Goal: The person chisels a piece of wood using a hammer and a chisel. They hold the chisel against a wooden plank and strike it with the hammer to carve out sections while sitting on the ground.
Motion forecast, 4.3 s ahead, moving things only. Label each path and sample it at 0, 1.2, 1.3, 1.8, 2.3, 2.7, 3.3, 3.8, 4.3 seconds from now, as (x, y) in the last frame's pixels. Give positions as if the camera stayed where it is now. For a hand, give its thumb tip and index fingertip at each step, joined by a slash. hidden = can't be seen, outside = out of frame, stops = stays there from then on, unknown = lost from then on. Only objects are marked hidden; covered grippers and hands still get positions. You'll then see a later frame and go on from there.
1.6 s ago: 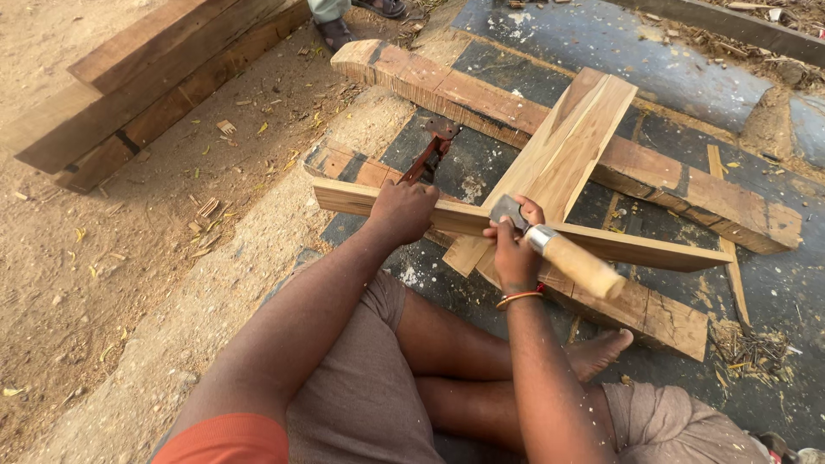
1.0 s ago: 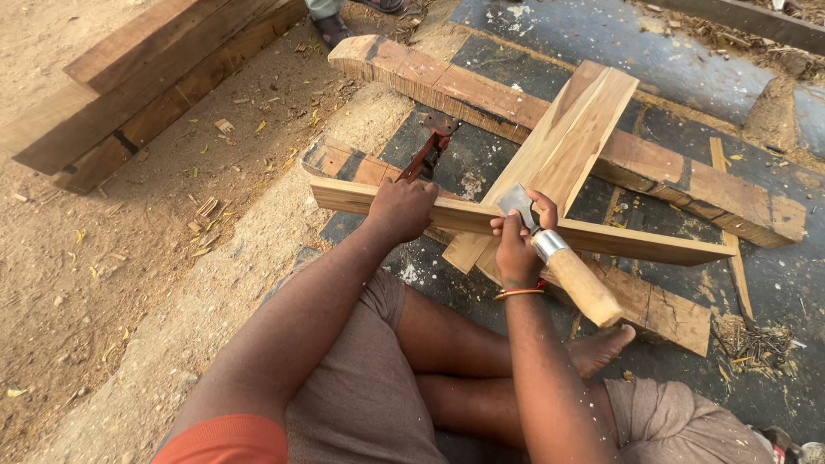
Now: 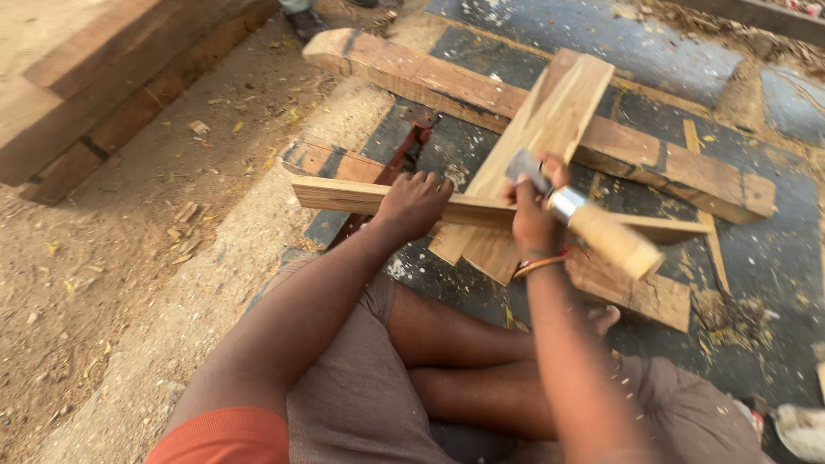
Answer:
wide chisel with wooden handle: (583, 217) (546, 219) (550, 223) (551, 233) (557, 237) (564, 232) (557, 229) (567, 221) (569, 228)
long light wooden plank: (496, 214) (487, 220) (489, 219) (486, 221) stops
left hand: (432, 210)/(438, 187) (424, 223)/(417, 200) stops
right hand: (523, 180)/(538, 159) (493, 205)/(499, 182) (494, 204)/(500, 180) (495, 207)/(502, 183) (502, 206)/(509, 182) (507, 204)/(517, 181) (509, 208)/(517, 185) (517, 207)/(525, 185) (518, 209)/(527, 188)

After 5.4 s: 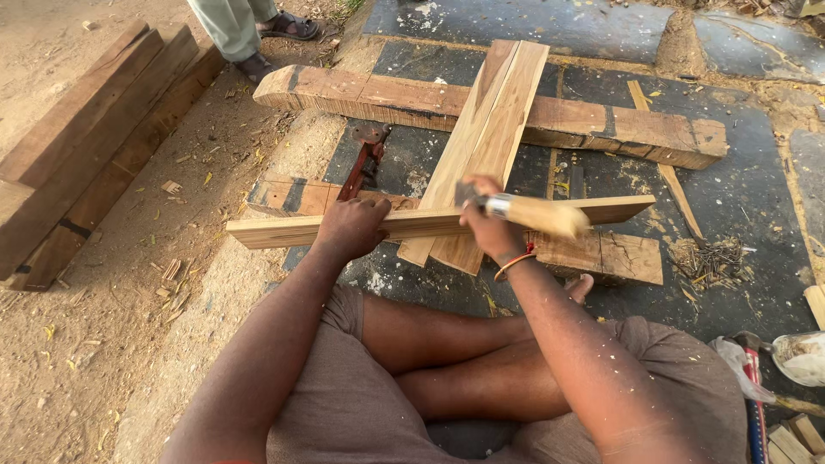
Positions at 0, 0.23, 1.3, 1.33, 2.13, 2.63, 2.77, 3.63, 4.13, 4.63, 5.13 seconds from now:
wide chisel with wooden handle: (520, 210) (531, 221) (545, 229) (541, 223) (543, 217) (545, 223) (533, 214) (525, 234) (513, 232) (502, 230) (507, 237)
right hand: (465, 204)/(463, 182) (475, 204)/(478, 182) (492, 205)/(499, 184) (489, 208)/(495, 186) (489, 213)/(489, 192) (487, 212)/(491, 190) (482, 213)/(483, 192) (468, 214)/(469, 193) (459, 215)/(461, 191) (452, 217)/(454, 194) (449, 213)/(451, 189)

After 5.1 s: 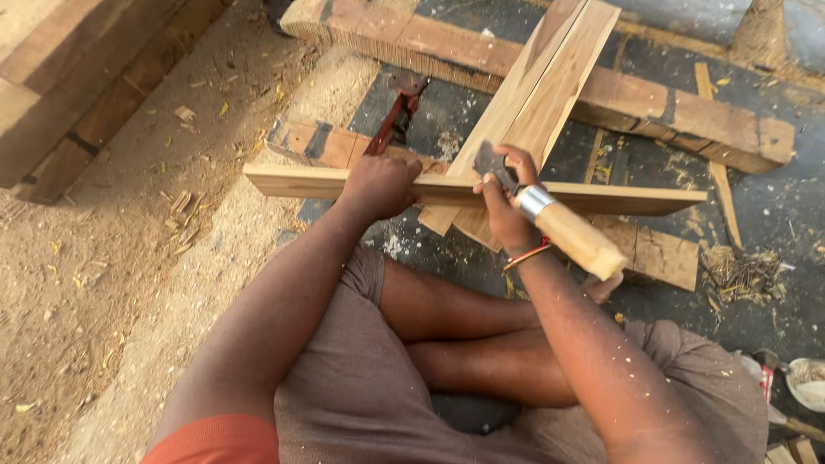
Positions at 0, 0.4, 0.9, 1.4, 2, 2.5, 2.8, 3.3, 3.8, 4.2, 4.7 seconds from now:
wide chisel with wooden handle: (548, 213) (531, 207) (539, 205) (536, 190) (542, 209) (540, 206) (538, 201) (542, 198) (543, 194) (549, 202) (547, 210)

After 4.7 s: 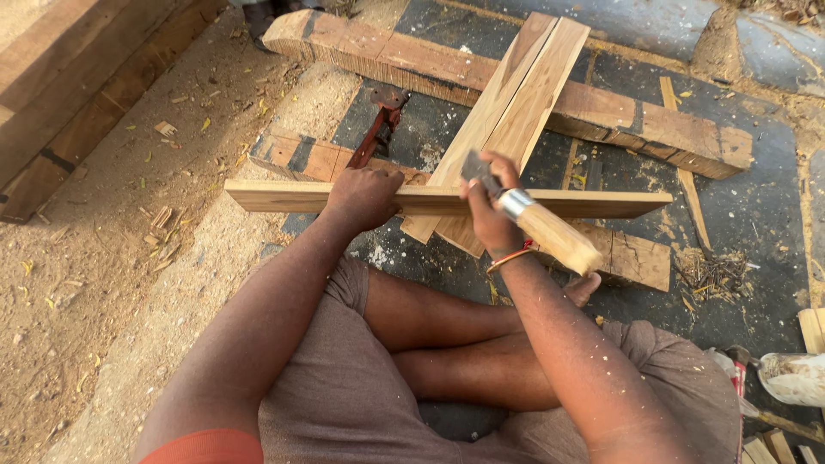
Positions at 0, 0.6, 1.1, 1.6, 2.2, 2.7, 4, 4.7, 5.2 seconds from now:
wide chisel with wooden handle: (530, 215) (526, 211) (529, 209) (530, 199) (536, 213) (540, 214) (541, 217) (547, 210) (545, 211)
right hand: (471, 185)/(479, 159) (471, 190)/(476, 165) (474, 190)/(480, 165) (478, 188)/(484, 164) (477, 189)/(484, 165) (481, 186)/(487, 162) (488, 185)/(497, 158) (489, 184)/(499, 160) (483, 190)/(490, 166)

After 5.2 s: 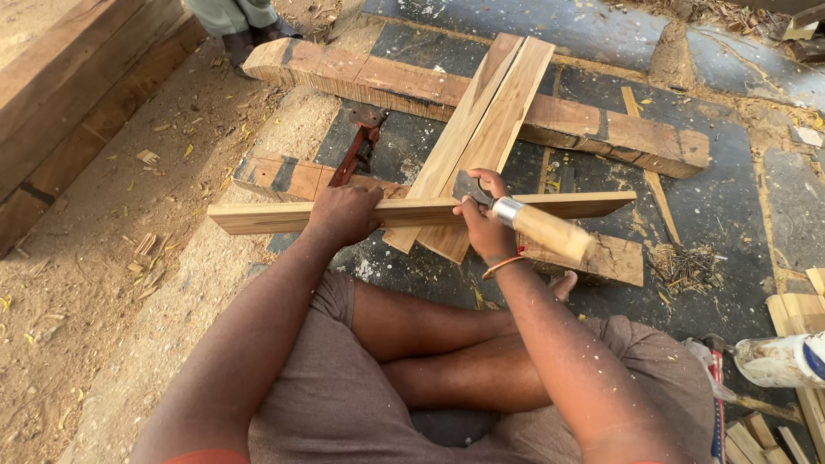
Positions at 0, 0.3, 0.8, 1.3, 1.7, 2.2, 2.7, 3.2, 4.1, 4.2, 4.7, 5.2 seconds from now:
wide chisel with wooden handle: (522, 218) (513, 217) (522, 208) (534, 213) (521, 211) (522, 217) (569, 203) (514, 214) (509, 225) (497, 212) (501, 219) (511, 210)
long light wooden plank: (424, 211) (424, 212) (425, 212) (425, 212) (423, 212) (424, 212) (379, 214) stops
left hand: (380, 227)/(370, 204) (380, 228)/(370, 204) (382, 228)/(372, 205) (381, 227)/(371, 203) (381, 227)/(370, 203) (377, 226)/(369, 205) (339, 219)/(343, 206) (385, 224)/(379, 208) stops
right hand: (462, 201)/(467, 178) (464, 201)/(468, 179) (470, 201)/(474, 178) (478, 195)/(484, 171) (468, 196)/(473, 174) (465, 195)/(471, 172) (503, 182)/(509, 158) (456, 199)/(459, 176) (451, 200)/(454, 177) (446, 205)/(448, 182) (447, 206)/(451, 182) (456, 202)/(459, 178)

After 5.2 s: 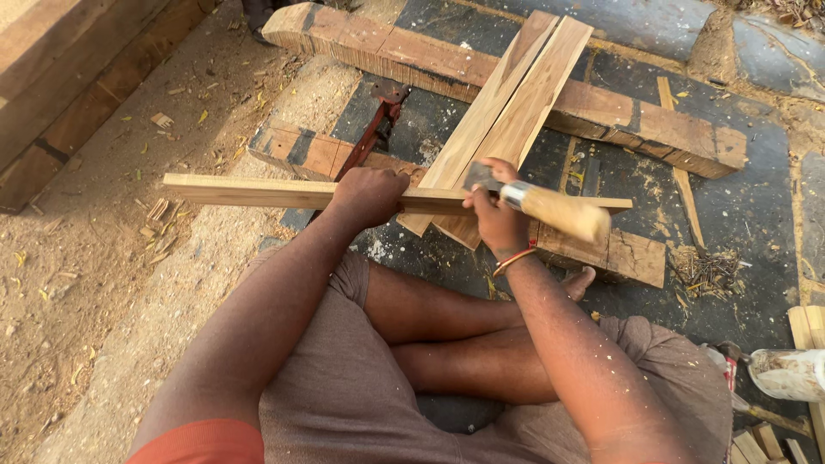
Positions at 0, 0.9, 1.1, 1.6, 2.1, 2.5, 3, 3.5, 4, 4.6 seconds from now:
wide chisel with wooden handle: (534, 201) (535, 199) (536, 198) (540, 207) (536, 203) (553, 214) (549, 210) (552, 203) (546, 209) (538, 222)
right hand: (476, 189)/(481, 164) (482, 191)/(488, 166) (482, 191)/(489, 165) (495, 188)/(499, 166) (482, 192)/(488, 167) (498, 187)/(505, 164) (499, 190)/(506, 166) (497, 194)/(504, 169) (489, 194)/(495, 170) (481, 192)/(490, 167)

